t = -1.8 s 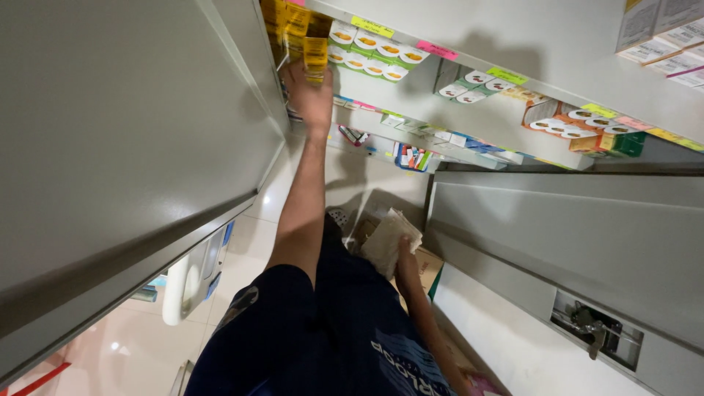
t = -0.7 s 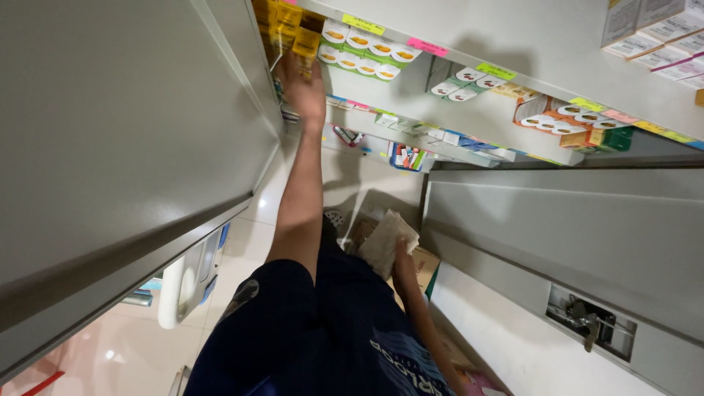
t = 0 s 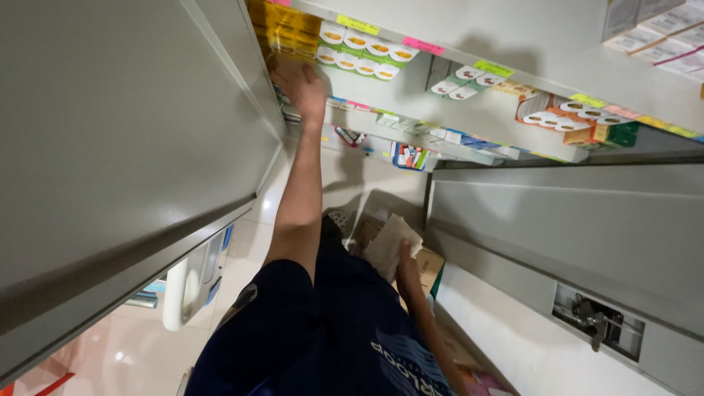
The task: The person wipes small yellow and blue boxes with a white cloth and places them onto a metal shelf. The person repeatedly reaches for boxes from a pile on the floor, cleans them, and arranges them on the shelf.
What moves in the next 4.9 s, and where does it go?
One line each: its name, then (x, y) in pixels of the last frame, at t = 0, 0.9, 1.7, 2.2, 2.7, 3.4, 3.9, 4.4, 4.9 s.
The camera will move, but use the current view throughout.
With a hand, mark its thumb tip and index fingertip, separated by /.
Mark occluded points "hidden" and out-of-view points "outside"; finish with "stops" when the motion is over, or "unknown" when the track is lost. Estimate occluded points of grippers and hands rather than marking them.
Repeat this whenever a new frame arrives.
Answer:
white cloth: (391, 244) (414, 273) outside outside outside outside outside outside outside
left hand: (308, 67)/(279, 57) (367, 160)/(353, 137) outside outside outside outside outside outside outside
right hand: (406, 243)/(396, 248) (445, 270)/(424, 264) outside outside outside outside outside outside outside

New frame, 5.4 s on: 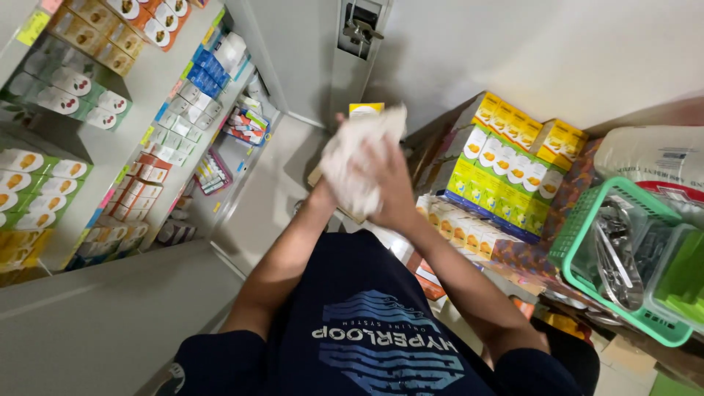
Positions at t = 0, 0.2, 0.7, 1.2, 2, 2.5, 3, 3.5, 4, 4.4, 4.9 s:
white cloth: (359, 157) (364, 118) (354, 125) (329, 108) (259, 183) (265, 178) (268, 182) (269, 184) (265, 187) (270, 190) (269, 193)
small yellow box: (365, 112) (354, 158) (336, 150) (292, 122) (240, 177) (243, 173) (244, 176) (245, 178) (244, 180) (250, 182) (249, 183)
left hand: (346, 132)/(385, 143) (337, 129)/(381, 143) (329, 105)/(344, 110) (282, 108)/(290, 96) (92, 217)/(72, 231) (47, 228)/(6, 243) (44, 231)/(11, 248) (44, 233)/outside (14, 242)/outside (18, 237)/(5, 230) (38, 243)/(9, 225)
right hand: (359, 207)/(353, 159) (356, 165)/(376, 118) (346, 159)/(360, 115) (318, 127)/(322, 125) (251, 184)/(262, 174) (259, 178)/(262, 172) (261, 181)/(265, 182) (262, 184)/(268, 187) (262, 186)/(264, 187) (265, 187)/(272, 191) (265, 189)/(269, 194)

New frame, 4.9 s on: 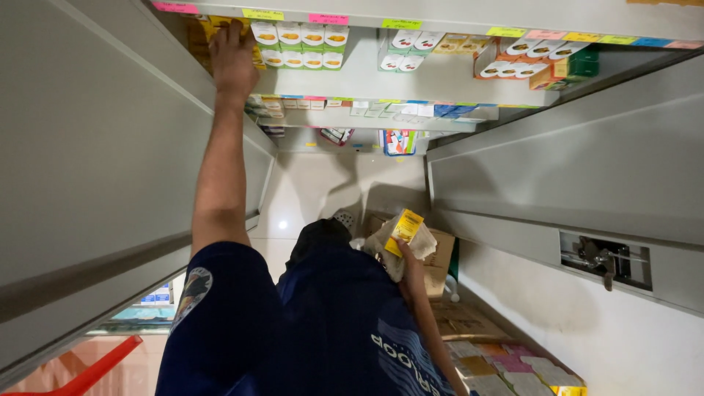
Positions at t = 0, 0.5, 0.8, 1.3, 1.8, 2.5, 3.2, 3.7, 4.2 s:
white cloth: (397, 245) (397, 246) (397, 245) (399, 246) (408, 192) (400, 204) (395, 210) (398, 211) (400, 217)
small yellow box: (404, 232) (403, 232) (402, 233) (404, 233) (387, 174) (239, 85) (233, 81) (229, 85) (213, 78)
left hand: (243, 61)/(249, 32) (245, 48)/(251, 32) (244, 48)/(252, 33) (241, 58)/(246, 42) (397, 187)/(380, 172) (257, 96)/(228, 93) (249, 89)/(228, 93) (245, 84)/(237, 98) (228, 73)/(232, 86)
right hand: (402, 244)/(393, 241) (401, 244)/(392, 243) (401, 244)/(392, 243) (404, 243)/(392, 242) (382, 199)/(396, 191) (396, 215)/(398, 207) (395, 219)/(398, 217) (397, 218)/(398, 219) (398, 224)/(403, 224)

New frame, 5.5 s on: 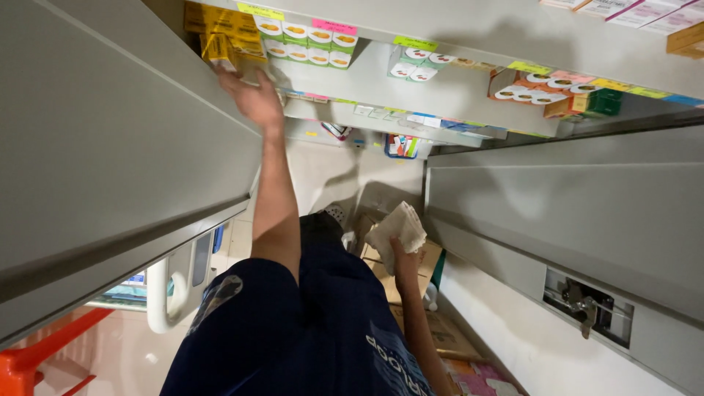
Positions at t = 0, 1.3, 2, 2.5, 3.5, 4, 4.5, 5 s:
small yellow box: (218, 52) (217, 41) (214, 33) (223, 48) (221, 50) (225, 47) (223, 33) (223, 30)
left hand: (256, 72)/(219, 63) (242, 46)/(233, 48) (232, 55)/(229, 53) (253, 74)/(248, 63) (232, 96)/(242, 73) (248, 89)/(254, 81) (233, 55)/(229, 32) (237, 60)/(237, 39)

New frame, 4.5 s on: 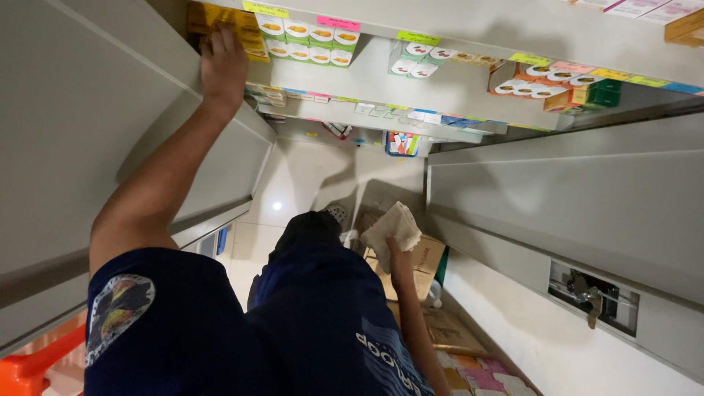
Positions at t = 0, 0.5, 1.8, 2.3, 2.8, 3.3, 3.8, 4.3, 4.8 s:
white cloth: (392, 232) (390, 231) (402, 239) (481, 365) outside (363, 389) outside outside (569, 386)
small yellow box: (218, 36) (218, 33) (236, 46) hidden hidden hidden hidden hidden hidden
small yellow box: hidden hidden hidden hidden outside outside outside outside (552, 382)
left hand: (229, 58)/(224, 35) (233, 63)/(232, 42) (301, 114)/(301, 124) (493, 377)/(514, 373) outside outside outside outside (547, 343)/(547, 349)
right hand: (391, 239)/(392, 235) (389, 238)/(391, 236) (411, 241)/(412, 242) (492, 367)/(478, 350) outside outside outside outside outside/(569, 382)

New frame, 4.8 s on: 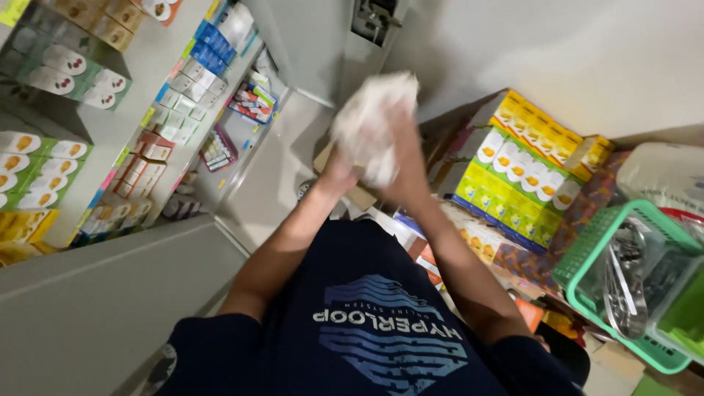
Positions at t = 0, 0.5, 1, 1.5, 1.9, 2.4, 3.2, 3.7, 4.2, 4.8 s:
white cloth: (372, 123) (341, 151) (365, 108) (325, 156) (334, 133) (335, 101) (280, 114) (247, 128) (254, 143) (259, 146)
small yellow box: (438, 115) (355, 104) (345, 144) (334, 109) (304, 121) (317, 143) (260, 139) (90, 184) (37, 220) (36, 224)
left hand: (363, 112)/(381, 111) (339, 100)/(342, 112) (341, 125)/(349, 108) (321, 119)/(336, 109) (288, 109)/(311, 104) (322, 141)/(313, 115) (282, 139)/(256, 125) (120, 183)/(95, 187) (61, 217)/(32, 226) (65, 211)/(54, 233)
right hand: (365, 170)/(371, 120) (351, 200)/(340, 149) (352, 144)/(358, 105) (333, 199)/(320, 150) (327, 160)/(332, 137) (352, 121)/(334, 122) (276, 131)/(282, 98) (255, 112)/(250, 119) (258, 129)/(256, 134) (262, 133)/(263, 137)

